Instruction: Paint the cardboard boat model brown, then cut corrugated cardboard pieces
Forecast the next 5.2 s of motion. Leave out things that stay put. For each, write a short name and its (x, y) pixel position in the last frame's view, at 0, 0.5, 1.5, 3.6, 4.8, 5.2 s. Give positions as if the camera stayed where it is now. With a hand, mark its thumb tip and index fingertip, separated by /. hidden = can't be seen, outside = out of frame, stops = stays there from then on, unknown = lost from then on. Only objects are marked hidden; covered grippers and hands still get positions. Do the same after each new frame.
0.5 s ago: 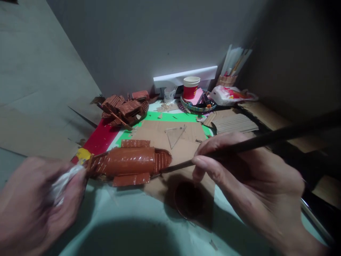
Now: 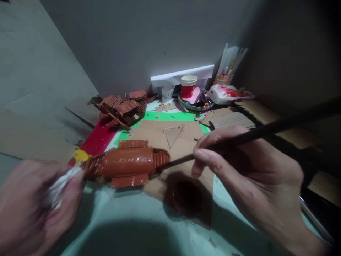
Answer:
brown cardboard boat model with rounded canopy: hidden hidden (121, 168) (116, 170) (115, 171) (120, 169)
long dark paintbrush: (242, 139) (275, 128) (221, 193) hidden hidden hidden
crumpled white tissue: hidden hidden (63, 181) (32, 181) (41, 184) (64, 182)
right hand: (193, 155)/(201, 153) (232, 129)/(243, 132) (217, 180)/(223, 188) unknown

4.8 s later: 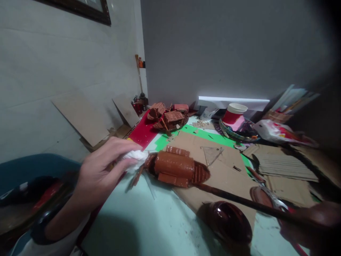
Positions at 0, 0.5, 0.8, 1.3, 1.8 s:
crumpled white tissue: (135, 157) (143, 161) stops
left hand: (134, 155)/(142, 152) (139, 165)/(149, 158) (137, 164)/(150, 156) (140, 163)/(148, 158) (144, 162)/(148, 159)

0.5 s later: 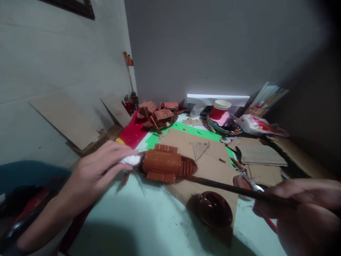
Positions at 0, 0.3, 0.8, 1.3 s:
long dark paintbrush: hidden hidden (309, 201) (334, 197)

